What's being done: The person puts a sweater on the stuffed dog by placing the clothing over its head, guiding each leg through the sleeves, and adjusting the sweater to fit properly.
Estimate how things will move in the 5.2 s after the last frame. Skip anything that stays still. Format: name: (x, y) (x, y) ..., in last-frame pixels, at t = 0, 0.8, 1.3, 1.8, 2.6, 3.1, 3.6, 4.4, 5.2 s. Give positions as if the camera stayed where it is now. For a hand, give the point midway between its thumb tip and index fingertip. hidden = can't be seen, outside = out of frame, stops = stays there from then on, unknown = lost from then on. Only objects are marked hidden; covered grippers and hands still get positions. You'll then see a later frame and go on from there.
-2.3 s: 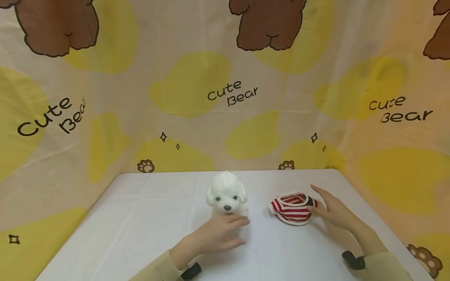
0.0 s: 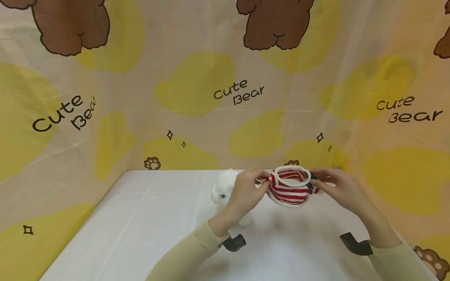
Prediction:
red and white striped sweater: (290, 187) (237, 169) (230, 177) (228, 180) (229, 178) (229, 178) (231, 183) (231, 190) (231, 192)
left hand: (267, 181) (215, 162) (206, 171) (205, 177) (205, 189) (215, 192) (214, 197) (212, 201) (201, 177)
right hand: (308, 180) (254, 160) (244, 169) (244, 175) (249, 190) (243, 192) (245, 200) (249, 205) (254, 178)

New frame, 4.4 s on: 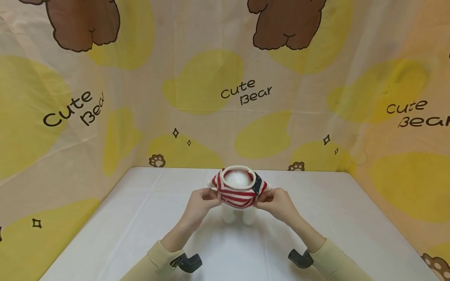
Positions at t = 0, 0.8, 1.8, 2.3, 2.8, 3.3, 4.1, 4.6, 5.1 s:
red and white striped sweater: (238, 190) (237, 192) (238, 196) (239, 197) (239, 199) (240, 201) stops
left hand: (218, 201) (208, 176) (229, 180) (229, 179) (228, 182) (228, 185) (227, 188) stops
right hand: (255, 206) (261, 179) (241, 181) (242, 181) (243, 184) (244, 184) (250, 188) stops

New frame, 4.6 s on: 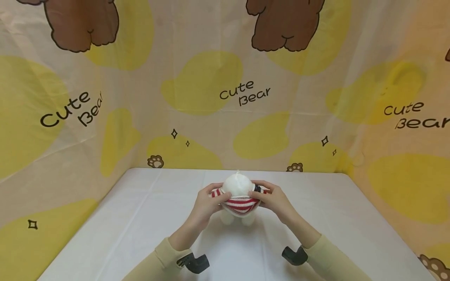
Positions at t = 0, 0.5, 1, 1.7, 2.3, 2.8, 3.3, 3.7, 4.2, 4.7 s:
left hand: (225, 190) (225, 192) (228, 183) (234, 186) (233, 185) (233, 186) (234, 187) stops
right hand: (247, 189) (249, 189) (249, 188) (249, 187) (262, 199) (249, 203) (252, 208) (250, 206) (249, 204) (254, 211)

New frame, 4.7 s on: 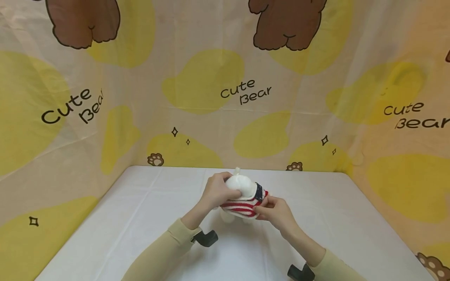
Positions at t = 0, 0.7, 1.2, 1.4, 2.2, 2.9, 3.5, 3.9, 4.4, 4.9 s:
red and white striped sweater: (243, 205) (243, 209) (244, 207) (244, 206) (244, 206) (243, 211) stops
right hand: (254, 210) (254, 216) (252, 208) (251, 206) (250, 209) (249, 213) (250, 217) (255, 211) (262, 195) (261, 200)

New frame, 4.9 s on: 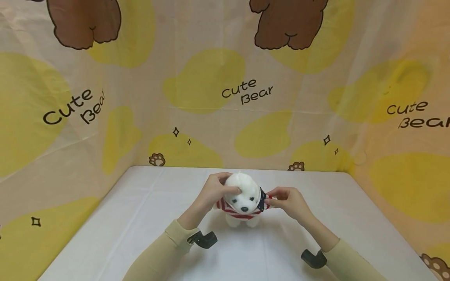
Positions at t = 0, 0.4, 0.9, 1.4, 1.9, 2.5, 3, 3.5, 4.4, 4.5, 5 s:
white stuffed dog: (243, 201) (244, 201) (245, 201) (244, 200) (245, 200) (243, 200) (244, 201) (244, 201) (248, 200) (250, 200) (253, 200)
red and white striped sweater: (243, 214) (241, 215) (242, 213) (242, 213) (242, 214) (243, 215) (243, 215) (243, 214) (248, 213) (250, 213) (255, 211)
left hand: (237, 185) (238, 185) (241, 183) (224, 186) (219, 199) (221, 203) (218, 203) (220, 190) (237, 189) (238, 188) (239, 184)
right hand: (263, 201) (260, 206) (250, 183) (244, 184) (245, 185) (252, 188) (263, 200) (264, 193) (258, 194) (259, 193) (261, 189)

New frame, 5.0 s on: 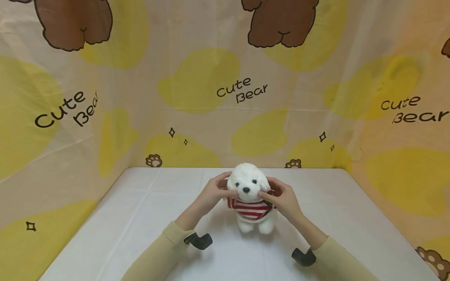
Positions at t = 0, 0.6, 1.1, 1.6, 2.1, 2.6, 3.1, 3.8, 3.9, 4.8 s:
white stuffed dog: (250, 198) (240, 199) (238, 199) (245, 202) (252, 209) (254, 208) stops
red and white striped sweater: (251, 209) (241, 209) (240, 207) (246, 205) (248, 206) (249, 204) (251, 201) (253, 198) (254, 198) (252, 204)
left hand: (235, 183) (224, 178) (223, 179) (223, 187) (226, 194) (231, 190) (249, 204) (253, 210) (254, 209) (244, 198)
right hand: (257, 187) (243, 189) (250, 193) (253, 192) (256, 196) (263, 195) (264, 196) (262, 199) (262, 199) (264, 203)

